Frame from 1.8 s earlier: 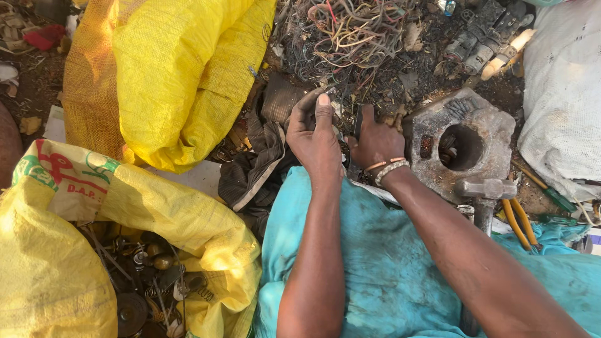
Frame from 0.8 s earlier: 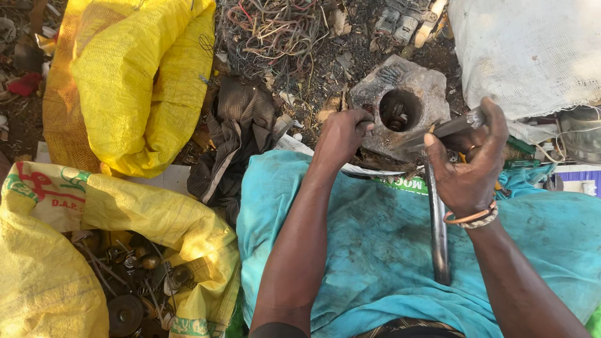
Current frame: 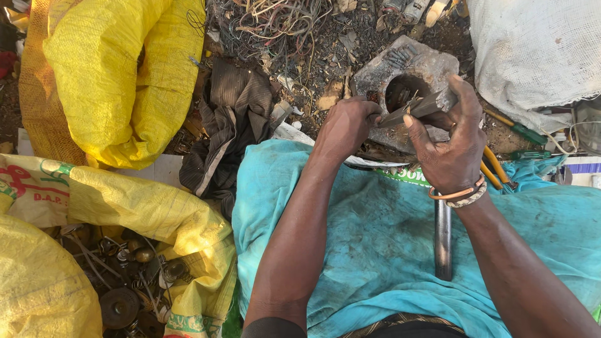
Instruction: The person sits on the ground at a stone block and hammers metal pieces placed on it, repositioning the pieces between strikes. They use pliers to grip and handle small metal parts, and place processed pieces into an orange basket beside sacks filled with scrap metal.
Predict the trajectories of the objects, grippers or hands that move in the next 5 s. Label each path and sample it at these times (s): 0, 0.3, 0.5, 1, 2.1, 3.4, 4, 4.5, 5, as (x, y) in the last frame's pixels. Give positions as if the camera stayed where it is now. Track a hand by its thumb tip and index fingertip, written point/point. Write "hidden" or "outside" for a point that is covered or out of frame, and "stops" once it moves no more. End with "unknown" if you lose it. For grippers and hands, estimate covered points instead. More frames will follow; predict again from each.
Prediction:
flat steel chisel: (418, 108) (415, 105) (411, 100) (413, 103) (416, 108) (399, 90) (398, 92) (395, 96) (382, 92)
steel-handled hammer: (442, 207) (442, 207) (442, 207) (442, 207) (442, 207) (442, 207) (461, 192) (485, 123) (472, 187)
left hand: (375, 118)/(380, 112) (376, 117)/(380, 113) (376, 120)/(381, 114) (374, 121)/(382, 116) (377, 122)/(383, 117) (391, 123)/(387, 107) (396, 120)/(379, 110) (395, 127)/(381, 117) (392, 120)/(383, 113)
right hand: (408, 120)/(456, 79) (405, 116)/(449, 74) (402, 112)/(443, 65) (396, 120)/(438, 74) (403, 120)/(447, 76) (392, 118)/(438, 65) (451, 161)/(445, 160) (469, 149)/(483, 105) (462, 159)/(455, 149)

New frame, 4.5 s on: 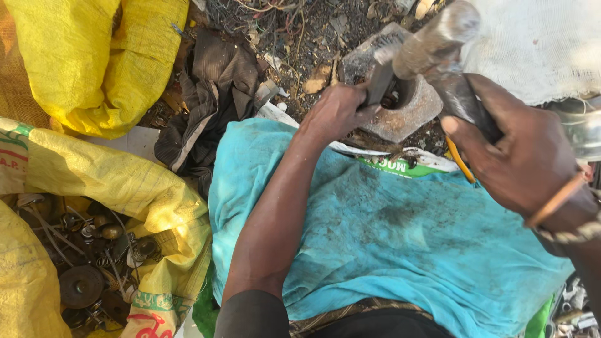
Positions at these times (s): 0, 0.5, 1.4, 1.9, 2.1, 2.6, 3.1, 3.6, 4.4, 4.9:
flat steel chisel: (379, 79) (366, 74) (346, 54) (368, 70) (370, 73) (372, 74) (374, 81) (379, 90) (386, 95) (387, 93)
steel-handled hammer: (465, 103) (448, 174) (422, 190) stops
left hand: (378, 113)/(365, 102) (375, 104)/(367, 98) (361, 82)/(354, 76) (375, 99)/(369, 86) (374, 99)/(362, 90) (376, 101)/(368, 92) (379, 106)/(372, 90) (382, 114)/(373, 95) (382, 116)/(381, 96) (380, 113)/(381, 87)
right hand: (448, 130)/(464, 88) (441, 146)/(434, 137) (370, 119)/(367, 106) (382, 108)/(387, 102) (377, 117)/(380, 108) (378, 119)/(387, 106) (380, 110)/(383, 100) (388, 112)/(385, 102) (387, 112)/(395, 94) (385, 116)/(397, 93)

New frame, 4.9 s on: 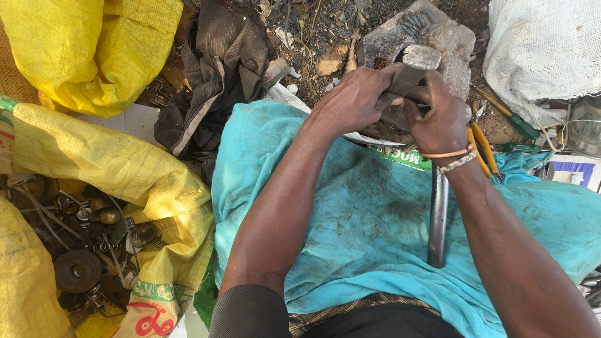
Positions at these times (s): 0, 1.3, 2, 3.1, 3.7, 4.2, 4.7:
flat steel chisel: (408, 78) (416, 75) (388, 48) (280, 24) (274, 36) (289, 29) (293, 23)
steel-handled hammer: (439, 186) (557, 158) (455, 182) (439, 176) stops
left hand: (399, 101)/(402, 71) (397, 99)/(406, 71) (394, 82)/(387, 62) (309, 32)/(298, 27) (300, 48)/(291, 48) (316, 33)/(307, 37) (320, 27)/(315, 36)
right hand: (403, 103)/(419, 78) (514, 175)/(559, 124) (451, 171)/(449, 148) (430, 73)/(432, 65) (404, 97)/(401, 92) (395, 104)/(400, 104) (402, 104)/(413, 104)

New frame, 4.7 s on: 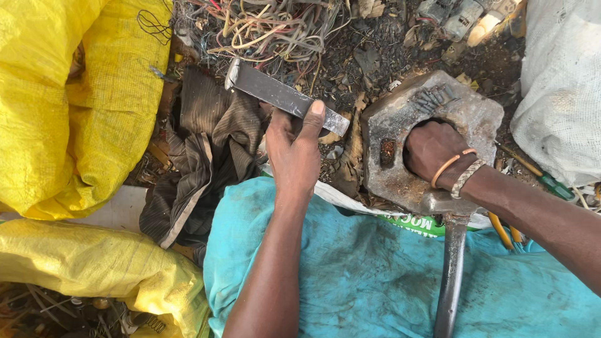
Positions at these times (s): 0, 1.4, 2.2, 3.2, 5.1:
flat steel chisel: (287, 98) (287, 94) (285, 96) (282, 98) (303, 88)
left hand: (318, 104)/(314, 106) (321, 102)/(315, 104) (318, 102)/(312, 105) (315, 104)/(307, 100) (328, 97)/(321, 102)
right hand: (413, 152)/(425, 153) (426, 158)/(425, 154) (425, 158)/(429, 157) (422, 160)/(419, 149) (491, 192)/(472, 155)

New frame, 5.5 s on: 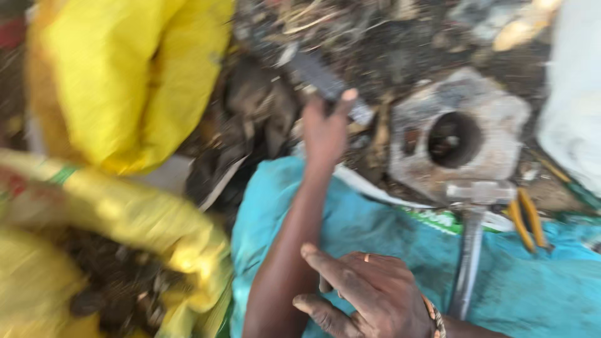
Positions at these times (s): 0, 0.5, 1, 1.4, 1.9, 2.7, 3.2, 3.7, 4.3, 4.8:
flat steel chisel: (327, 83) (311, 98) (318, 95) (331, 90) (334, 83) stops
small dark metal piece: hidden hidden hidden hidden (469, 180) (481, 268) (474, 269) (472, 263) (468, 258) (440, 236)
left hand: (353, 90)/(345, 90) (334, 105)/(325, 105) (345, 104)/(336, 100) (355, 100)/(346, 102) (356, 94)/(345, 99) (353, 94)/(341, 95) (354, 92)/(342, 92) (355, 94)/(344, 91) stops
right hand: (312, 303)/(318, 248) (380, 263)/(381, 247) (434, 162)/(431, 154) (438, 157)/(445, 158) (483, 188)/(479, 174) (500, 282)/(489, 250) (497, 284)/(484, 254) (503, 269)/(484, 257) (496, 265)/(484, 252) (432, 240)/(442, 222)

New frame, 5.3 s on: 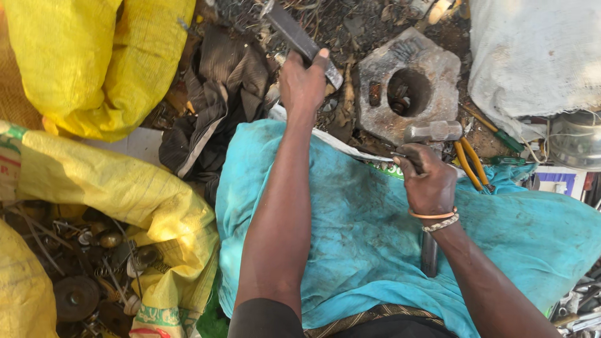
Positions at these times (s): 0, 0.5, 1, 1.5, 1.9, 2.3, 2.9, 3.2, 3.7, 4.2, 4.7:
flat steel chisel: (302, 43) (307, 42) (310, 42) (313, 42) (314, 44) (314, 43) (282, 48) (246, 64) (247, 67) (255, 74) (266, 76)
left hand: (324, 52)/(313, 57) (327, 52)/(318, 56) (328, 51)/(319, 56) (330, 51)/(320, 54) (330, 50)/(322, 54) (329, 50)/(319, 53) (306, 58)/(293, 52) (270, 67)/(260, 65) (267, 77)/(258, 64) (271, 88)/(262, 79) (280, 92)/(272, 90)
right hand: (395, 160)/(403, 148) (392, 157)/(399, 147) (400, 156)/(401, 148) (396, 157)/(399, 148) (397, 156)/(399, 147) (395, 158)/(400, 149) (462, 154)/(467, 151) (417, 148)/(415, 145) (387, 131)/(387, 130) (404, 105)/(403, 102) (400, 110)/(402, 104)

